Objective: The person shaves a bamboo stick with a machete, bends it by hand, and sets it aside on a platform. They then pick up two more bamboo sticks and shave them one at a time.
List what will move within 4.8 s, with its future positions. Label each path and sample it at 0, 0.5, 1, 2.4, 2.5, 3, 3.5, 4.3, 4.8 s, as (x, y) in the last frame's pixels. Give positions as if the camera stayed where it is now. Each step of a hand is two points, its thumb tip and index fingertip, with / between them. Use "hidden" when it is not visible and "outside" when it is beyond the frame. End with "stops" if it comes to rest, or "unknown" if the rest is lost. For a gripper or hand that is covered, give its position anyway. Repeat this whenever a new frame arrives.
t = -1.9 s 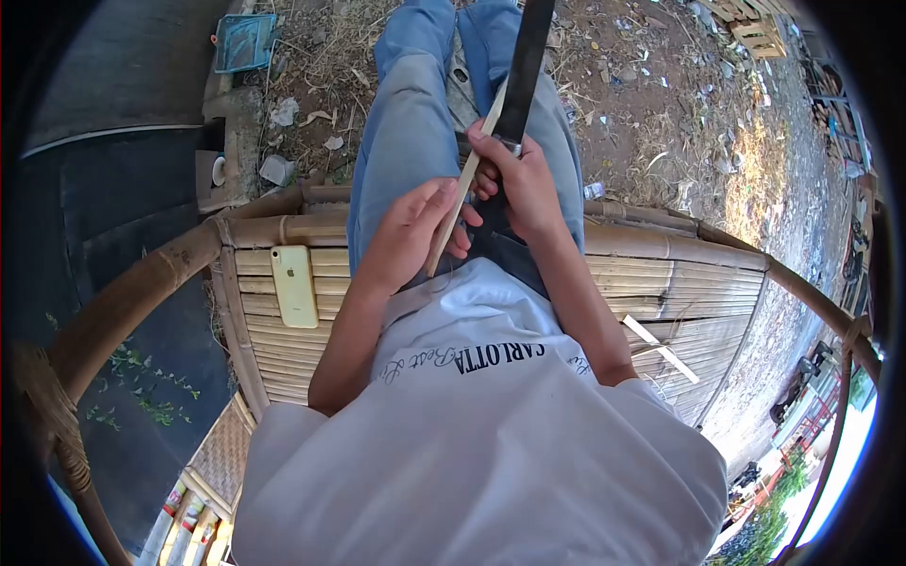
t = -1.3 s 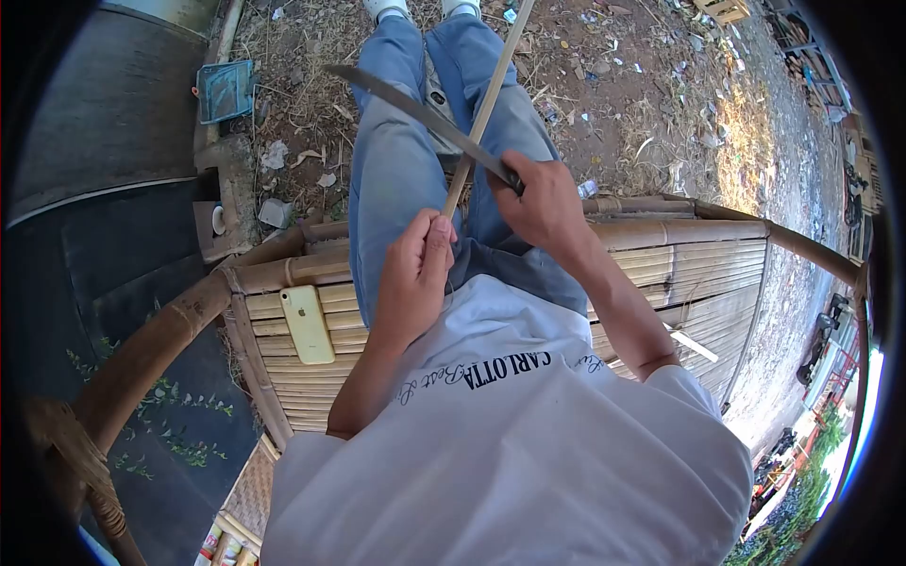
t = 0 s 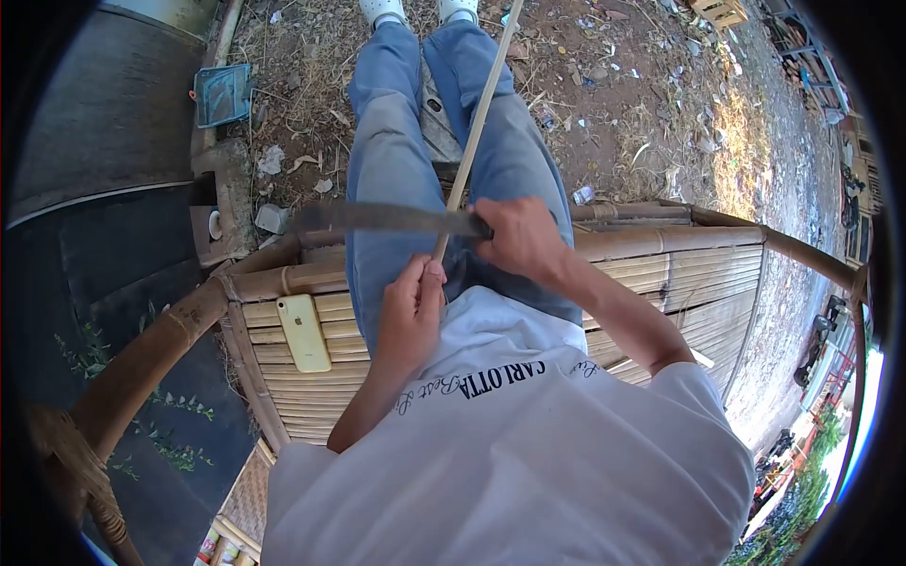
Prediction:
machete with black handle: (422, 222) (462, 106) (438, 156) (440, 164) (425, 207) (430, 200) (442, 160) (413, 238) (443, 152)
long thin bamboo stick: (473, 141) (469, 139) (468, 145) (472, 173) (473, 159) (445, 143) (452, 143) (461, 143) (465, 137)
right hand: (474, 222)/(486, 213) (494, 164)/(508, 162) (482, 191)/(492, 185) (479, 205)/(493, 192) (475, 227)/(486, 213) (478, 211)/(488, 199) (487, 192)/(498, 182) (466, 245)/(477, 233) (481, 198)/(494, 192)

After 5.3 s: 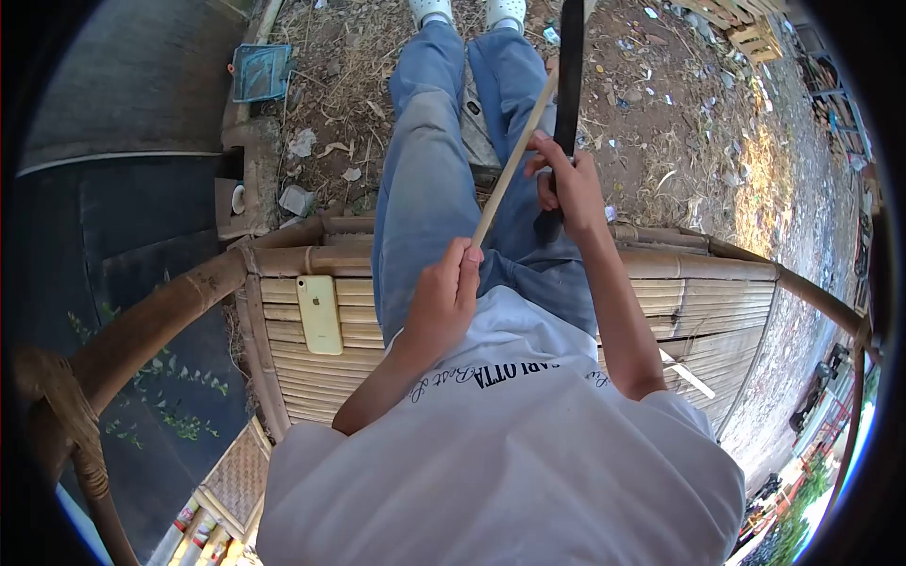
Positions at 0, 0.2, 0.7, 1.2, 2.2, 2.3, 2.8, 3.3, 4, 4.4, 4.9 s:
machete with black handle: (566, 113) (554, 127) (546, 145) (549, 144) (587, 94) (581, 83) (481, 169) (457, 198) (458, 193) (463, 185) (543, 91)
long thin bamboo stick: (518, 151) (512, 172) (502, 190) (508, 181) (524, 157) (512, 136) (507, 152) (502, 179) (509, 182) (490, 184) (501, 188)
pale yellow smartphone: (320, 314) (320, 314) (321, 318) (371, 393) hidden hidden hidden hidden hidden hidden hidden
left hand: (474, 247)/(478, 258) (466, 264)/(467, 259) (338, 311)/(299, 274) (368, 391)/(357, 362) (524, 161)/(538, 174) (507, 148)/(525, 160) (473, 215)/(475, 229) (469, 241)/(470, 258) (482, 229)/(477, 259) (465, 230)/(461, 257) (475, 236)/(470, 260)
right hand: (540, 134)/(524, 148) (519, 141)/(506, 141) (518, 146)/(507, 144) (522, 147)/(510, 148) (557, 117)/(533, 129) (570, 133)/(557, 131) (521, 197)/(563, 194) (495, 224)/(531, 213) (503, 213)/(535, 214) (504, 200)/(538, 212) (554, 125)/(564, 164)

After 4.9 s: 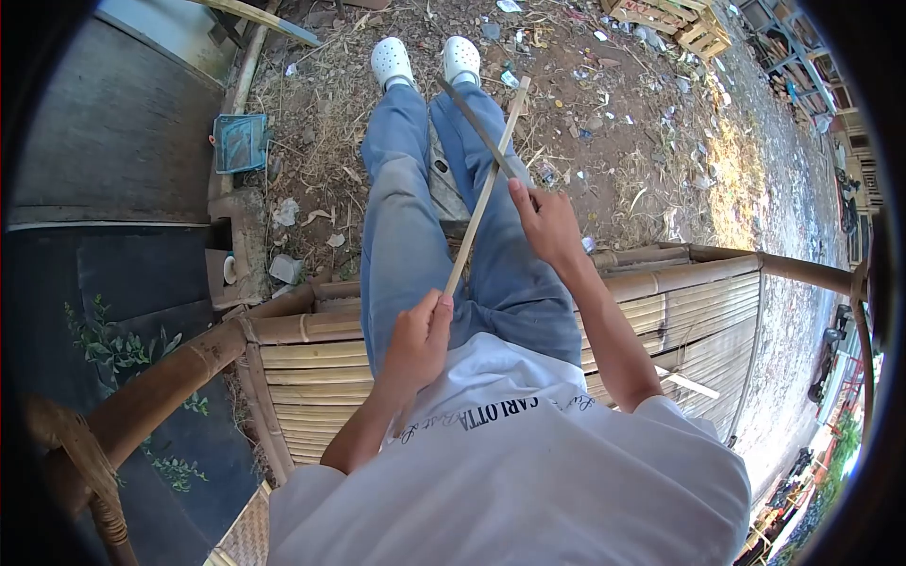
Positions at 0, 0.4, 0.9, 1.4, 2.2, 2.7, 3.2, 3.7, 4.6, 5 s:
machete with black handle: (494, 150) (461, 178) (545, 157) (424, 244) (546, 156) (447, 237) (544, 183) (543, 206) (596, 191) (626, 213)
long thin bamboo stick: (466, 248) (452, 259) (441, 305) (436, 286) (432, 290) (442, 287) (456, 297) (248, 247) (409, 232) (399, 239)
left hand: (448, 294)/(447, 316) (434, 309)/(432, 329) (427, 326)/(418, 342) (449, 262)/(453, 269) (445, 271)/(446, 288) (449, 280)/(447, 285) (467, 281)/(468, 292) (247, 232)/(252, 207) (334, 249)/(332, 236) (331, 262)/(326, 241)
right hand: (507, 182)/(524, 214) (483, 205)/(511, 219) (520, 176)/(515, 193) (448, 275)/(469, 270) (559, 179)/(551, 219) (473, 258)/(504, 257) (513, 209)/(514, 236) (525, 225)/(517, 239) (555, 191)/(545, 187) (590, 209)/(585, 193)

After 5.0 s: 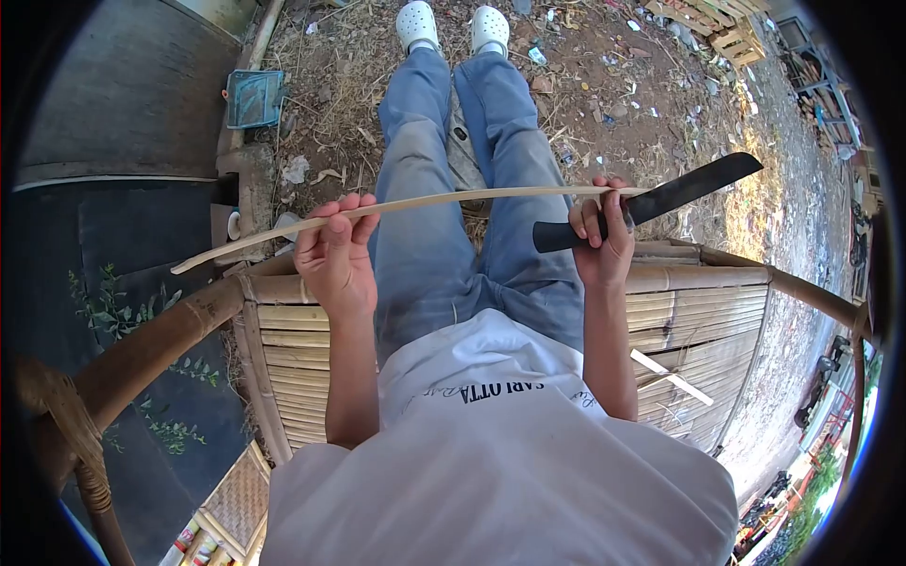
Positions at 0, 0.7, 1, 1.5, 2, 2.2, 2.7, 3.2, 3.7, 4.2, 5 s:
machete with black handle: (653, 202) (713, 252) (692, 220) (682, 202) (636, 178) (629, 174) (580, 182) (524, 155) (455, 236) (620, 140) (441, 257)
long thin bamboo stick: (413, 201) (470, 211) (457, 211) (449, 213) (467, 187) (493, 188) (500, 225) (476, 227) (470, 243) (453, 307) (465, 268)
left hand: (338, 219)/(335, 197) (223, 253)/(224, 222) (245, 243)/(246, 217) (323, 232)/(324, 211) (310, 224)/(313, 202) (332, 220)/(338, 206) (478, 232)/(477, 215) (471, 222)/(472, 246) (465, 251)/(464, 255) (456, 295)/(448, 318) (465, 268)/(461, 270)
right hand: (616, 193)/(613, 176) (694, 243)/(697, 218) (685, 201)/(673, 176) (670, 185)/(655, 166) (637, 184)/(627, 190) (611, 178)/(611, 167) (557, 180)/(547, 181) (551, 199)/(524, 199) (483, 266)/(507, 255) (625, 134)/(620, 173) (471, 276)/(507, 268)

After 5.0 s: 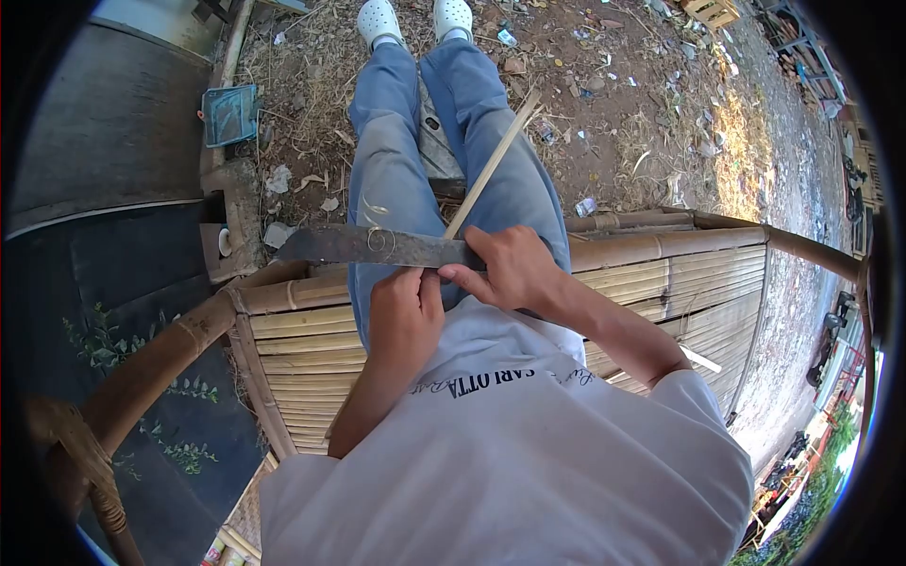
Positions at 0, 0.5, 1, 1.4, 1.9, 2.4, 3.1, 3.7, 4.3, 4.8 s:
machete with black handle: (413, 249) (534, 138) (415, 247) (602, 96) (431, 220) (429, 241) (475, 164) (452, 201) (444, 217) (531, 122)
long thin bamboo stick: (436, 258) (428, 262) (437, 257) (449, 311) (423, 253) (419, 256) (429, 282) (427, 283) (427, 298) (422, 319)
left hand: (435, 257)/(433, 260) (430, 257)/(434, 268) (437, 263)/(441, 252) (450, 303)/(449, 305) (420, 242)/(433, 267) (425, 252)/(422, 251) (435, 267)/(445, 283) (437, 273)/(435, 285) (431, 282)/(433, 315) (425, 299)/(425, 330)
right hand: (444, 265)/(483, 253) (543, 148)/(553, 199) (448, 267)/(488, 262) (598, 93)/(600, 140) (463, 247)/(500, 257) (454, 255)/(501, 238) (498, 191)/(530, 217) (473, 222)/(512, 220) (477, 241)/(519, 244) (525, 148)/(519, 180)

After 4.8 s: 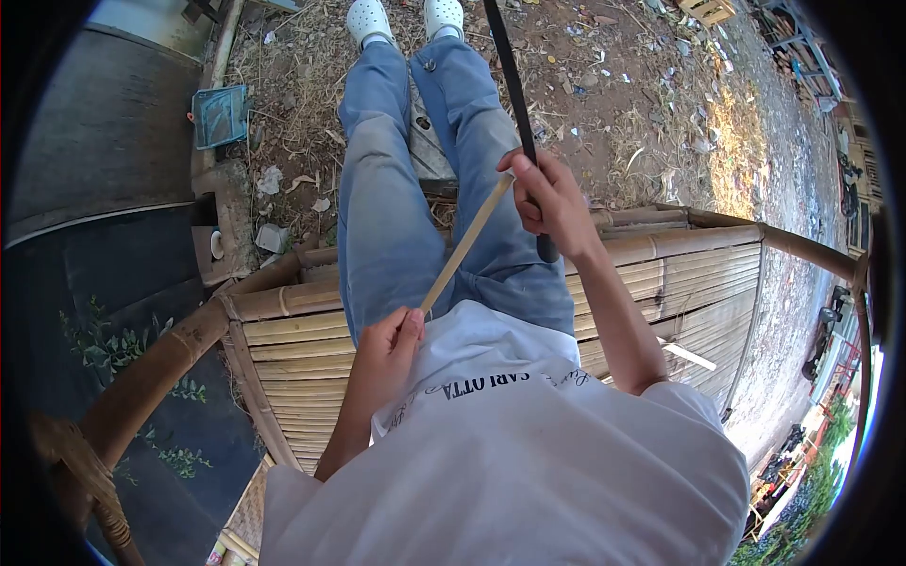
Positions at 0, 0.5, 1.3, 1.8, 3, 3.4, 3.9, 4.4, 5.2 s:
machete with black handle: (522, 125) (459, 180) (527, 139) (409, 239) (657, 157) (647, 202) (641, 195) (617, 209) (623, 196)
long thin bamboo stick: (413, 327) (405, 304) (402, 340) (393, 310) (469, 204) (460, 216) (435, 200) (433, 229) (418, 254)
left hand: (416, 306)/(416, 337) (440, 235)/(446, 267) (432, 269)/(435, 304) (432, 257)/(435, 262) (314, 270)/(306, 277) (305, 250)/(307, 248) (267, 232)/(265, 217) (268, 255)/(258, 246) (173, 303)/(176, 303)
right hand: (516, 153)/(511, 184) (469, 239)/(492, 221) (536, 171)/(547, 178) (471, 266)/(486, 240) (677, 142)/(644, 133) (647, 182)/(635, 189) (625, 178)/(625, 179) (602, 189)/(600, 191) (627, 208)/(609, 177)

